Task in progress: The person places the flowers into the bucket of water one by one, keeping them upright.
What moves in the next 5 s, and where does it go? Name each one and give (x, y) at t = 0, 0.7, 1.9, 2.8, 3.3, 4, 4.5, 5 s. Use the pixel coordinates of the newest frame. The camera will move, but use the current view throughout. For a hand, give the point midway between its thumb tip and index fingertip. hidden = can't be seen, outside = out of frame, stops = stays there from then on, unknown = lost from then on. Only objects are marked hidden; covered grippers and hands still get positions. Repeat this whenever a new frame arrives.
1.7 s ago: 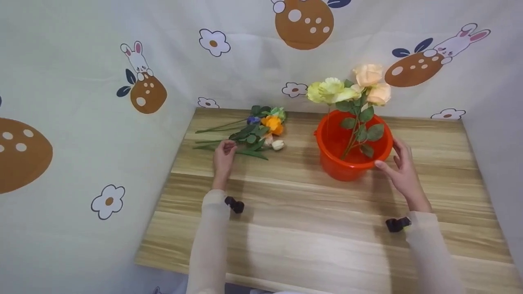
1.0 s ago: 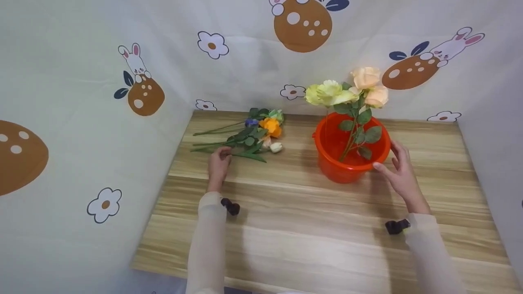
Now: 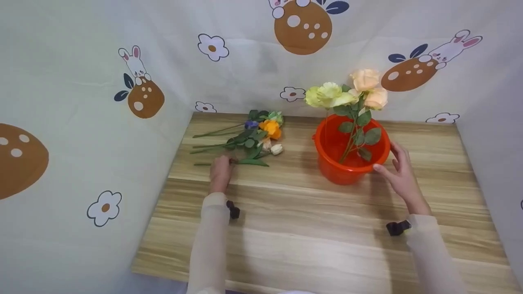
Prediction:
white tulip: (248, 160) (250, 154) (280, 125) (314, 92) (324, 71) (355, 100) (357, 109) (353, 111)
left hand: (232, 165) (233, 162) (263, 140) (298, 120) (324, 104) (348, 122) (348, 132) (347, 132)

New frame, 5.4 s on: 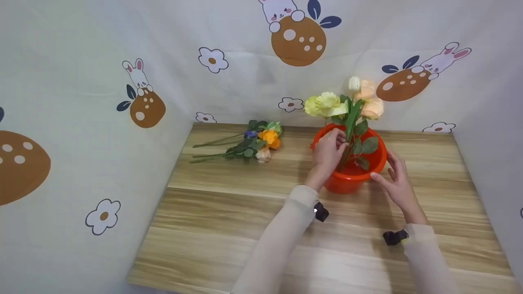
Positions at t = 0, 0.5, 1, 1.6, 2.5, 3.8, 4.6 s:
left hand: (343, 142) (343, 142) (344, 142) (342, 138) (314, 146) (242, 158) (217, 157)

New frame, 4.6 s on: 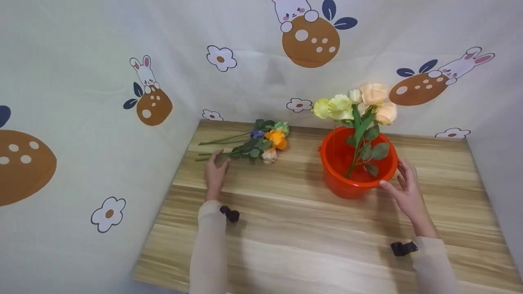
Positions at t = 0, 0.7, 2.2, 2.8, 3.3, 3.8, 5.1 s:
orange rose: (250, 148) (250, 148) (247, 149) (247, 145) (253, 141) (257, 139) (279, 136)
left hand: (223, 156) (232, 156) (221, 165) (221, 161) (227, 160) (233, 160) (256, 160)

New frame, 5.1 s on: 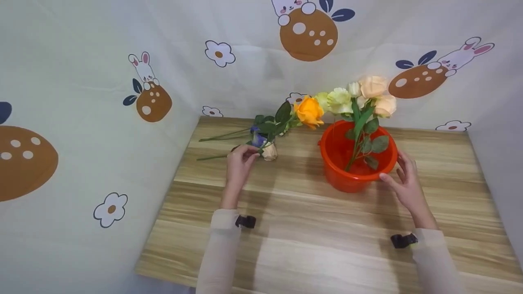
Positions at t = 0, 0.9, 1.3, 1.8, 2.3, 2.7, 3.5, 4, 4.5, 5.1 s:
orange rose: (278, 131) (298, 118) (312, 109) (337, 103) (367, 92) (385, 93) (386, 112) (382, 115) (384, 128) (385, 128)
left hand: (256, 154) (273, 149) (286, 142) (307, 136) (332, 129) (349, 130) (357, 144) stops

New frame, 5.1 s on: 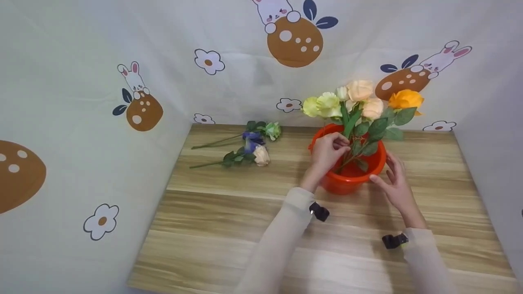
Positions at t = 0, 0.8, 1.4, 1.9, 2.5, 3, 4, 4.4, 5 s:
left hand: (346, 148) (347, 141) (335, 139) (311, 137) (268, 143) (235, 153) (216, 167) (213, 170) (216, 175)

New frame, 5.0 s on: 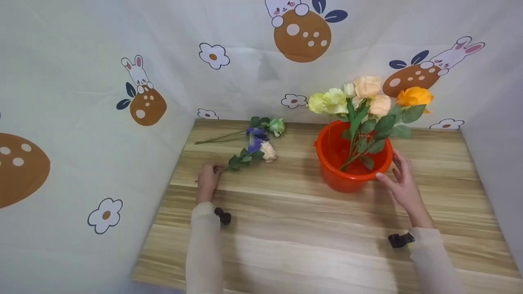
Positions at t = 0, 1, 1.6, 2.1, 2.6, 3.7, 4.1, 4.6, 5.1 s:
pale peach rose: (242, 160) (250, 152) (265, 142) (284, 139) (291, 124) (339, 107) (351, 106) (357, 115) (358, 119)
left hand: (219, 171) (227, 166) (245, 159) (263, 153) (276, 147) (320, 131) (332, 130) (341, 140) (341, 144)

